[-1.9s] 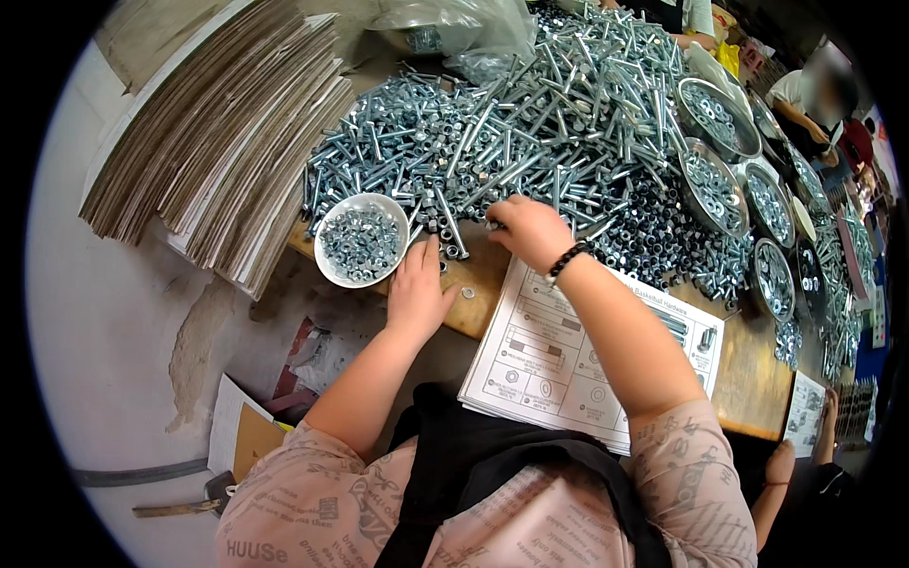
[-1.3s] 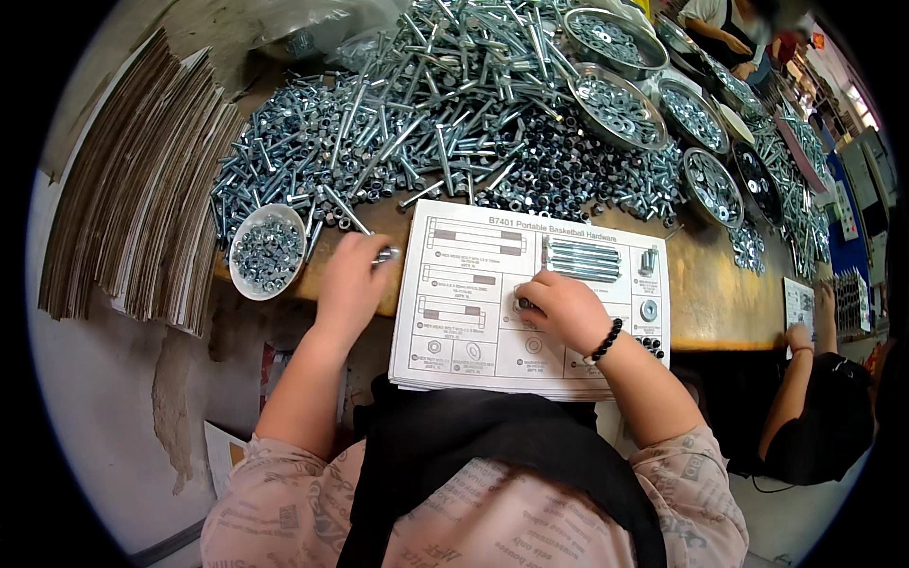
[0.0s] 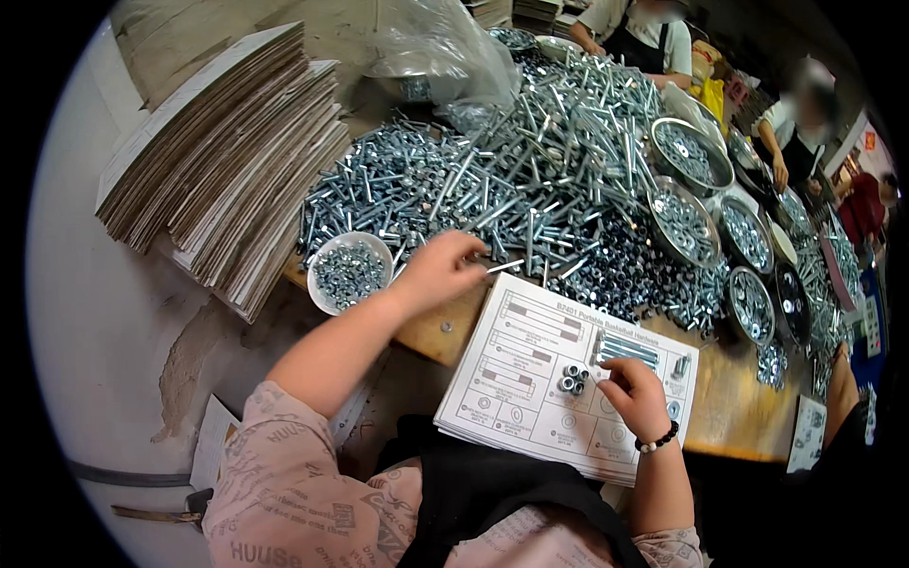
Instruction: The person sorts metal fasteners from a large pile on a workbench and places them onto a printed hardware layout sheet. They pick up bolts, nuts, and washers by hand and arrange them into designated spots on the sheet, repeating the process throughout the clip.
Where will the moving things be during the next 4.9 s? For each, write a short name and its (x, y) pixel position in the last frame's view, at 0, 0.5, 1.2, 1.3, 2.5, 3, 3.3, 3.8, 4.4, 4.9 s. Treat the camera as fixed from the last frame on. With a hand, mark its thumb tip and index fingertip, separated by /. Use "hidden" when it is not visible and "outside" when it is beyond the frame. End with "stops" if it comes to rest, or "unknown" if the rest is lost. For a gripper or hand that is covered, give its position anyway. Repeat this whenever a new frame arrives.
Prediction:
pair of medium silver bolts: hidden hidden (444, 205) (527, 322) (507, 377) stops
small silver nut: hidden hidden hidden hidden hidden hidden (375, 261) (482, 404) stops
left hand: (483, 275)/(481, 252) (365, 194)/(382, 174) (444, 210)/(444, 197) (498, 318)/(503, 304) (487, 385)/(499, 366) (375, 266)/(376, 255) (385, 265)/(384, 255) (473, 411)/(484, 397) (482, 386)/(488, 367) (510, 198)/(496, 177)
right hand: (600, 388)/(604, 368) (595, 388)/(597, 371) (569, 363)/(576, 337) (541, 367)/(553, 332) (532, 398)/(537, 382) (566, 392)/(575, 372) (575, 389)/(583, 373) (583, 400)/(588, 381) (589, 402)/(592, 388) (587, 314)/(588, 308)

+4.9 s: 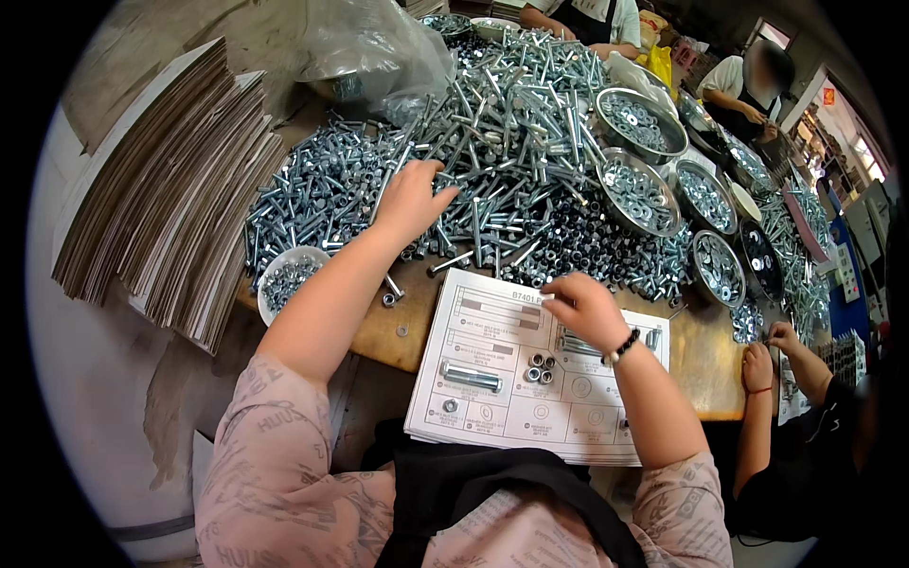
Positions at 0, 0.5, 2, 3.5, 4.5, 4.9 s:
left hand: (453, 190)/(437, 170) (473, 169)/(456, 161) (476, 321)/(486, 295) (466, 296)/(469, 266) (439, 284)/(443, 270) (442, 285)/(445, 265)
right hand: (547, 301)/(547, 294) (536, 135)/(553, 131) (539, 304)/(541, 293) (657, 335)/(656, 331) (630, 204)/(630, 195) (639, 195)/(638, 194)

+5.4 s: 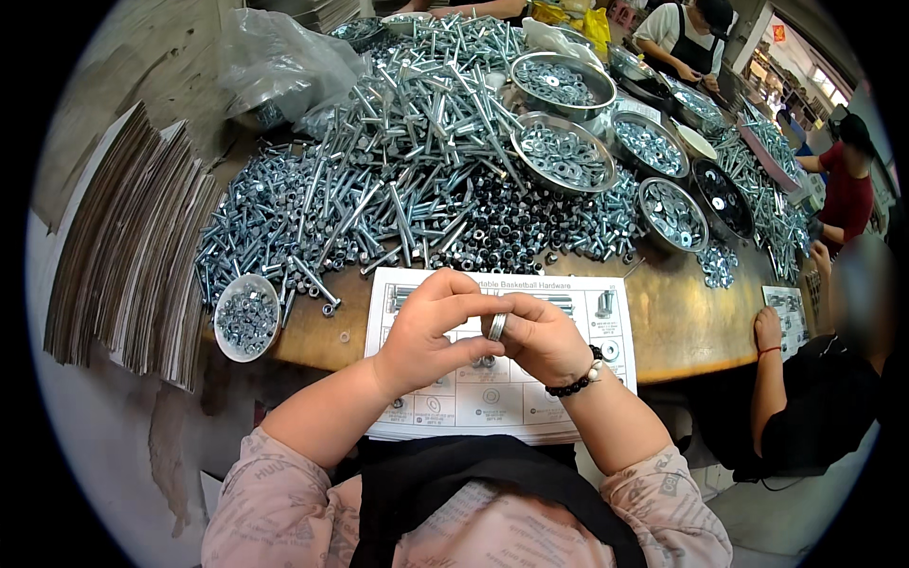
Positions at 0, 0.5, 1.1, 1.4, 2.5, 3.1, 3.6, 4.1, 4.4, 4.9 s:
stack of silver washers: (497, 327) (503, 362) (548, 387) (554, 390) (736, 369) stops
printed hardware layout sheet: (497, 369) (497, 369) (497, 369) (497, 369) (497, 369) (505, 359) (581, 360) (648, 367) (674, 363) (686, 351)
left hand: (496, 351)/(502, 301) (490, 374)/(510, 345) (536, 398)/(552, 378) (542, 394)/(552, 384) (375, 288)/(382, 263) (372, 284)/(377, 267) (451, 289)/(463, 264) (551, 303)/(558, 278) (585, 311)/(586, 282) (514, 308)/(522, 281)
right hand: (504, 317)/(481, 306) (500, 378)/(495, 346) (619, 357)/(615, 336) (634, 366)/(631, 349) (638, 376)/(638, 361) (636, 382)/(633, 367) (691, 385)/(686, 372) (683, 414)/(677, 395) (697, 404)/(689, 386) (719, 388)/(712, 368)

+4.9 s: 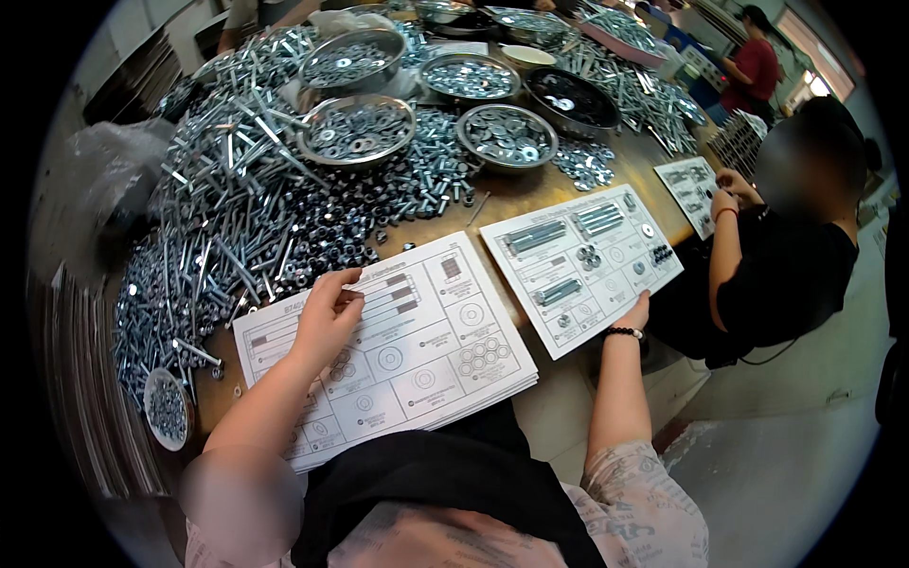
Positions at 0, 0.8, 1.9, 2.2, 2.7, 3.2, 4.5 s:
left hand: (361, 303)/(359, 273) (373, 344)/(368, 300) (371, 345)/(367, 302) (371, 344)/(367, 301) (369, 344)/(365, 301) (369, 341)/(366, 300) (371, 349)/(367, 304)
right hand: (646, 287)/(630, 270) (514, 202)/(515, 186) (467, 282)/(458, 255) (455, 277)/(468, 255) (448, 277)/(477, 268) (448, 264)/(471, 261) (503, 176)/(501, 171)

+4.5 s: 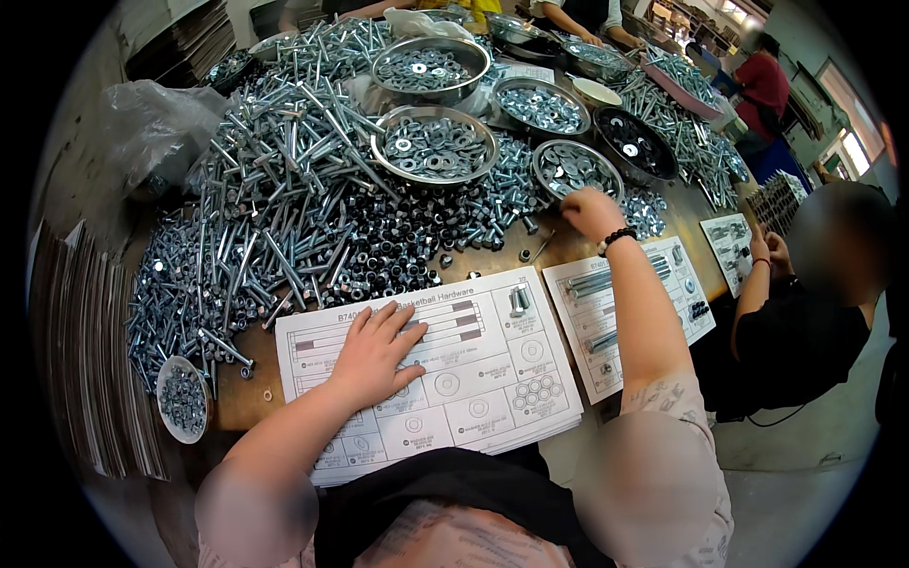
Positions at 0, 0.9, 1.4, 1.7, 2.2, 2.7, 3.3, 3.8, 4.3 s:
large flat silver washer: hidden hidden hidden hidden hidden hidden (590, 173) (525, 313) (532, 350)
right hand: (567, 215)/(565, 209) (553, 248)/(548, 243) (575, 198)/(573, 192) (606, 191)/(605, 190) (632, 193)/(630, 193) (623, 187)/(624, 186) (594, 174)/(590, 171) (532, 314)/(527, 298) (530, 361)/(527, 340)

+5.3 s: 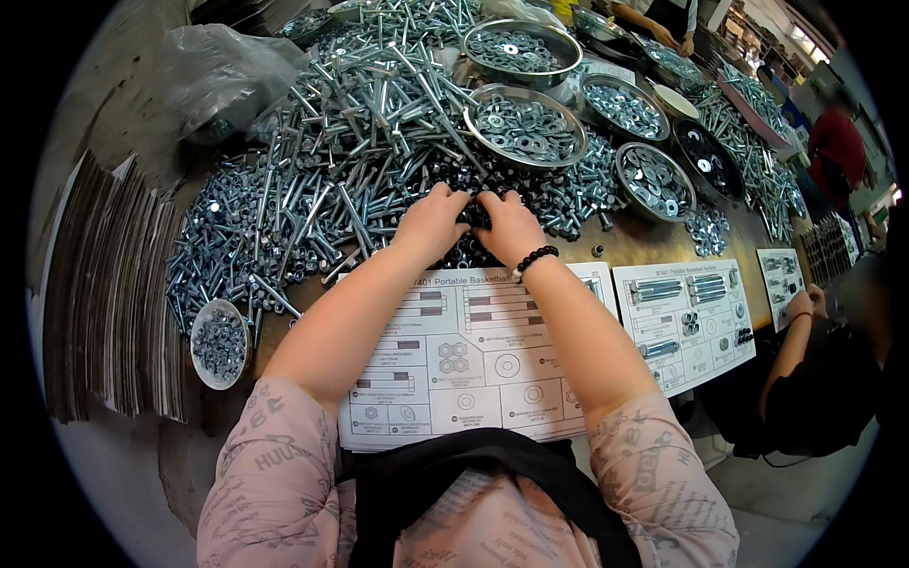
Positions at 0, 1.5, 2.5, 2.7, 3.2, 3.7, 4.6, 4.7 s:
bunch of black lock nuts: (474, 214) (584, 380) (598, 382) (595, 383) (595, 388) stops
left hand: (463, 230)/(465, 203) (570, 386)/(583, 364) (579, 380)/(583, 369) (565, 388)/(569, 377) (571, 395)/(578, 384) (561, 389)/(576, 380) (516, 241)/(522, 239) (520, 239)/(526, 237)
right hand: (482, 230)/(482, 204) (593, 386)/(599, 374) (601, 392)/(604, 380) (600, 392)/(601, 377) (610, 392)/(611, 376) (620, 385)/(625, 369) (596, 269)/(602, 257) (599, 277)/(605, 265)

